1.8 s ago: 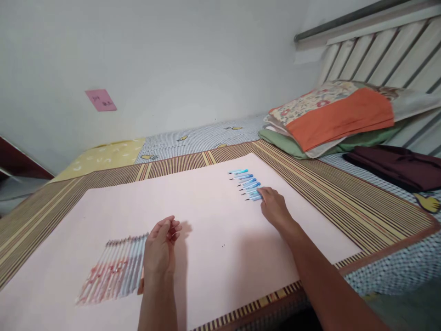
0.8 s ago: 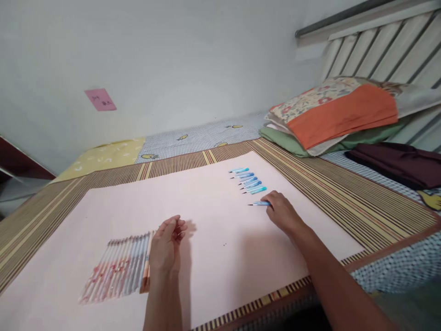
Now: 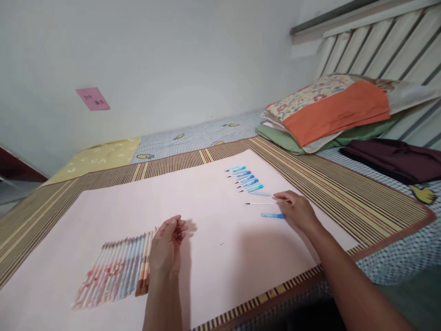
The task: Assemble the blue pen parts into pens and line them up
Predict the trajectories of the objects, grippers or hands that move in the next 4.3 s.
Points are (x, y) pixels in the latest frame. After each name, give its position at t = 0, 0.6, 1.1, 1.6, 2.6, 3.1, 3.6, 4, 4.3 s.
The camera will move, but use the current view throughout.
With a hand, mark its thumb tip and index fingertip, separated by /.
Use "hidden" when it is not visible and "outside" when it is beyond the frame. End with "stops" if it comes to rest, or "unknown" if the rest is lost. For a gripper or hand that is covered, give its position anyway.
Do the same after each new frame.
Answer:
light blue lower pen barrel: (263, 194) (252, 201) (215, 223) (210, 224) (203, 221) (203, 219) (201, 222) (195, 221) (200, 219)
white pen refill with black tip: (260, 204) (260, 204) (258, 202) (256, 200) (222, 215) (216, 220) (212, 221) (208, 221) (213, 218)
left hand: (177, 219)/(178, 218) (198, 218)/(200, 216) (213, 222)/(216, 227) (209, 221)/(212, 228) (203, 221)/(202, 217) (203, 220)/(203, 214) (203, 216)/(202, 224) (196, 215)/(194, 221) (201, 217)/(200, 217)
right hand: (277, 202)/(271, 199) (260, 206)/(256, 205) (244, 210)/(240, 207) (265, 204)/(265, 205) (236, 208)/(235, 210) (221, 216)/(223, 225) (218, 219)/(216, 221) (217, 219)/(217, 219) (218, 216)/(217, 217)

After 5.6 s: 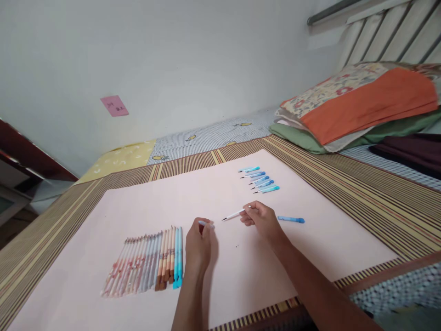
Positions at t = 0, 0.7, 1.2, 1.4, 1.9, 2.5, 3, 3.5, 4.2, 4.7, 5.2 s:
light blue lower pen barrel: (203, 223) (190, 225) (209, 226) (208, 226) (202, 225) (205, 223) (210, 227) (210, 222) (210, 220) (215, 221) (222, 222)
white pen refill with black tip: (236, 214) (233, 213) (240, 209) (245, 213) (248, 217) (245, 220) (245, 225) (246, 231) (245, 227) (245, 223) (248, 229)
left hand: (211, 224)/(211, 224) (195, 223)/(197, 229) (209, 230)/(209, 234) (207, 230)/(207, 234) (204, 228)/(204, 233) (207, 226)/(206, 232) (218, 222)/(217, 227) (214, 216)/(214, 220) (212, 216)/(209, 218) (216, 217)/(214, 219) (220, 221)/(221, 222)
right hand: (242, 205)/(244, 210) (243, 203)/(243, 209) (250, 199)/(250, 201) (252, 199)/(251, 200) (252, 200)/(251, 199) (248, 202)/(247, 202) (232, 215)/(228, 213) (229, 216)/(227, 216) (228, 215)/(227, 214) (229, 216)/(226, 217) (239, 206)/(231, 205)

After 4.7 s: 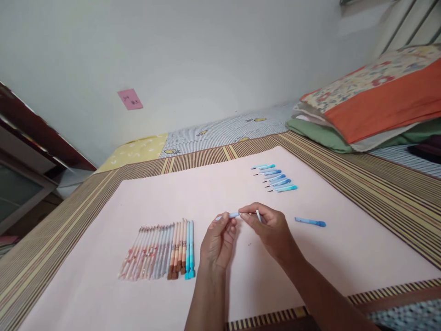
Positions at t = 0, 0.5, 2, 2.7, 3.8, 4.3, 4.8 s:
light blue lower pen barrel: (227, 216) (234, 217) (233, 219) (247, 225) (237, 221) (236, 220) (233, 220)
white pen refill with black tip: (260, 221) (264, 227) (258, 209) (257, 216) (240, 206) (239, 206) (235, 204)
blue upper pen barrel with clicker: (310, 222) (310, 222) (310, 222) (310, 222) (275, 206) (271, 206) (249, 218)
left hand: (229, 213)/(226, 214) (232, 217)/(233, 218) (233, 214)/(231, 220) (248, 224)/(248, 227) (242, 220)/(241, 222) (242, 220)/(241, 222) (246, 221)/(242, 221)
right hand: (244, 213)/(240, 213) (255, 203)/(246, 202) (278, 196)/(261, 194) (261, 202)/(246, 202) (274, 208)/(273, 205) (271, 209)/(269, 208) (253, 217)/(246, 214)

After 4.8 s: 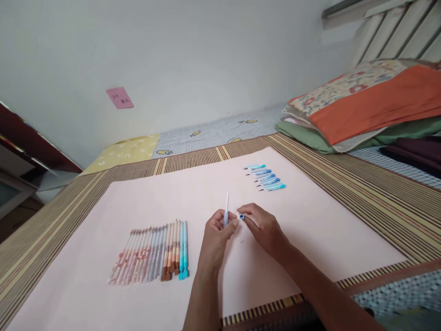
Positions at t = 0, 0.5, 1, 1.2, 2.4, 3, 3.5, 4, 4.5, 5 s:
blue upper pen barrel with clicker: (241, 217) (239, 216) (265, 209) (265, 207) (246, 209) (287, 188) (276, 190) (292, 189) (296, 183) (277, 182)
left hand: (239, 220)/(235, 220) (242, 221)/(235, 221) (231, 217)/(229, 220) (232, 217)/(230, 221) (230, 213)/(236, 218) (235, 215)/(239, 219) stops
right hand: (245, 216)/(239, 213) (246, 214)/(240, 212) (266, 211)/(263, 210) (265, 212)/(262, 209) (244, 214)/(241, 215) (281, 192)/(281, 198) (277, 193)/(271, 187) (288, 193)/(285, 190) (288, 184)/(285, 186) (276, 185)/(273, 184)

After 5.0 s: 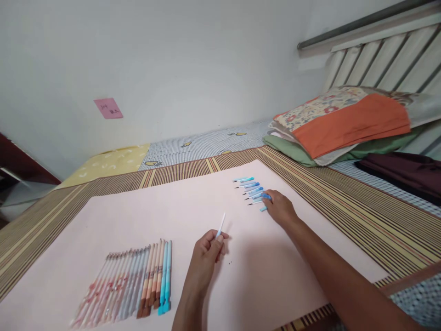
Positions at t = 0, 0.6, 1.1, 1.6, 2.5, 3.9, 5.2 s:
white pen refill with black tip: (222, 223) (222, 224) (221, 224) (220, 224) (219, 223) (228, 231) hidden
blue upper pen barrel with clicker: (266, 196) (275, 199) (278, 203) (267, 190) (285, 187) (245, 212) (233, 222)
right hand: (265, 199)/(263, 198) (276, 201)/(269, 197) (278, 204)/(271, 199) (270, 192)/(262, 189) (272, 187)/(272, 191) (237, 214)/(234, 215) (217, 226)/(228, 233)

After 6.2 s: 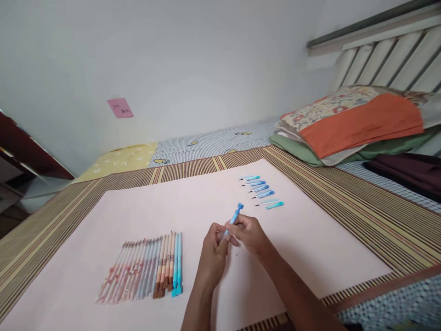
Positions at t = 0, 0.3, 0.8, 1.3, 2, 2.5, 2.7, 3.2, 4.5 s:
light blue lower pen barrel: (227, 233) (226, 234) (224, 235) (224, 232) (217, 225) (212, 225) stops
blue upper pen barrel with clicker: (236, 215) (237, 214) (237, 216) (244, 210) (243, 213) (239, 216) stops
left hand: (232, 231)/(230, 236) (232, 230)/(227, 234) (230, 231)/(226, 235) (230, 230)/(229, 231) (222, 225)/(220, 224) (216, 224)/(215, 225) (213, 223)/(213, 225) (216, 223)/(216, 226) (215, 223)/(212, 229)
right hand: (225, 226)/(230, 230) (228, 217)/(229, 225) (225, 223)/(228, 230) (234, 214)/(232, 218) (240, 209)/(231, 214) (252, 203)/(232, 209) (251, 203)/(233, 209) (246, 207)/(230, 211) (250, 203)/(236, 205)

